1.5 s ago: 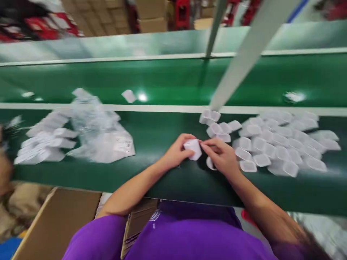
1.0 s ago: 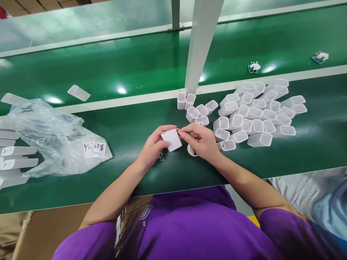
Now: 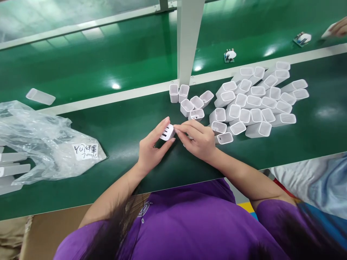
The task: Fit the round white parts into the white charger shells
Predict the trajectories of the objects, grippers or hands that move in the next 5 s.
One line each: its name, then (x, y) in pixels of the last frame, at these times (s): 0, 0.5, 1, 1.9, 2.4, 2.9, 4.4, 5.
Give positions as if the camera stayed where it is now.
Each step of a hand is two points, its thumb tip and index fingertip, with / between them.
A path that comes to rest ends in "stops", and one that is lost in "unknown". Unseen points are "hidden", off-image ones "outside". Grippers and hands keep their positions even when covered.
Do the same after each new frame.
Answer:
white charger shell: (167, 132) (165, 132) (161, 144) (163, 142) (119, 72) (62, 90) stops
white charger shell: (173, 92) (173, 92) (173, 92) (173, 92) (173, 92) (173, 92) (140, 121) (148, 133)
left hand: (173, 140)/(170, 119) (169, 136)/(169, 119) (165, 134)/(166, 132) (165, 134)/(164, 131) (127, 83)/(118, 74) (152, 76)/(142, 56) (143, 127)/(145, 112) (152, 133)/(151, 121)
right hand: (179, 128)/(172, 129) (175, 134)/(167, 128) (168, 137)/(165, 133) (168, 135)/(167, 133) (169, 137)/(164, 136) (168, 140)/(163, 140) (162, 152)/(162, 155) (167, 136)/(169, 136)

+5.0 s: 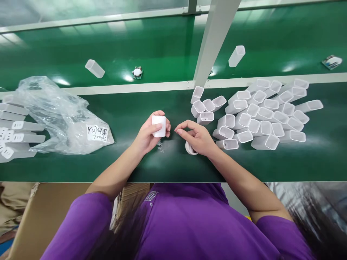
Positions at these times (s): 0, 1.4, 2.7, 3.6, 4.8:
white charger shell: (159, 126) (174, 132) (173, 131) (170, 138) (143, 72)
left hand: (164, 125)/(164, 115) (181, 144)/(178, 123) (183, 146)/(174, 122) (174, 133)/(177, 130) (152, 80)/(140, 69)
right hand: (177, 130)/(177, 132) (186, 130)/(180, 129) (184, 131)/(177, 128) (174, 134)/(175, 132) (175, 130)/(173, 130)

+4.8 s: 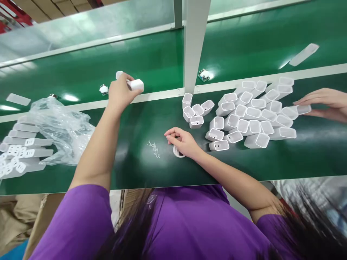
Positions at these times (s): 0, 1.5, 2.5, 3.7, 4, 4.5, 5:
white charger shell: (136, 86) (117, 88) stops
white charger shell: (187, 100) (160, 115) (156, 127) (162, 136) stops
left hand: (144, 92)/(133, 84) (161, 123)/(162, 107) (148, 123)/(159, 114) (170, 141)/(168, 124) stops
right hand: (167, 136)/(165, 136) (162, 151)/(161, 155) (161, 148)/(162, 149) (172, 134)/(167, 134) stops

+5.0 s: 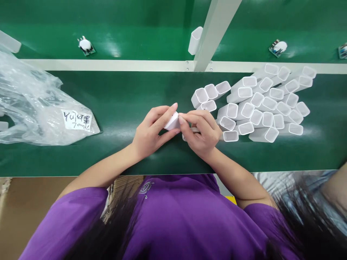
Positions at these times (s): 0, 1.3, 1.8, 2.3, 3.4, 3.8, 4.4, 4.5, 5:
white charger shell: (172, 121) (169, 115) (169, 113) (168, 111) (168, 121) (166, 125) stops
left hand: (179, 129)/(179, 104) (172, 123)/(175, 103) (171, 122)/(173, 105) (171, 120)/(167, 109) (168, 115)/(168, 110) (167, 117)/(166, 114) (168, 118)/(166, 114) stops
right hand: (183, 118)/(178, 118) (181, 115)/(176, 115) (182, 114)/(177, 115) (181, 114)/(176, 113) (176, 114)/(170, 107) (169, 119)/(167, 116) (169, 119)/(167, 117) (169, 119)/(167, 117) (169, 120)/(168, 120)

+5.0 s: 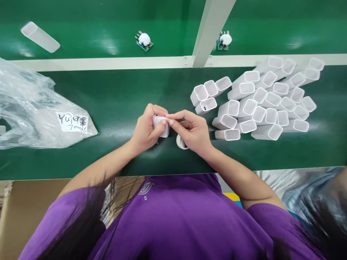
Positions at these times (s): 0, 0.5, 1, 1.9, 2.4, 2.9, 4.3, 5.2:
white charger shell: (161, 126) (163, 126) (162, 126) (110, 69) hidden hidden hidden hidden
white charger shell: (199, 95) (199, 95) (199, 95) (199, 95) (199, 95) (167, 96) (158, 114) (163, 119)
right hand: (167, 120)/(166, 121) (168, 119)/(165, 118) (168, 118)/(166, 117) (165, 122)/(159, 122) (164, 130)/(158, 129) (159, 141)/(158, 140) (182, 106)/(178, 110) (175, 116)/(174, 118)

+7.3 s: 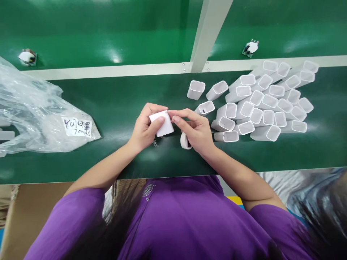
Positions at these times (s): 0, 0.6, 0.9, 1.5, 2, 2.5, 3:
white charger shell: (162, 123) (163, 127) (162, 127) (161, 128) (160, 118) (118, 40) hidden
left hand: (164, 116)/(164, 111) (166, 120)/(168, 116) (167, 120)/(168, 117) (167, 122)/(167, 119) (163, 118)/(157, 103) (121, 52)/(104, 16) (155, 46)/(151, 26)
right hand: (173, 118)/(167, 114) (167, 122)/(168, 119) (168, 122)/(168, 121) (167, 123)/(168, 124) (175, 110)/(169, 111) (165, 121)/(162, 124) (162, 124)/(157, 126)

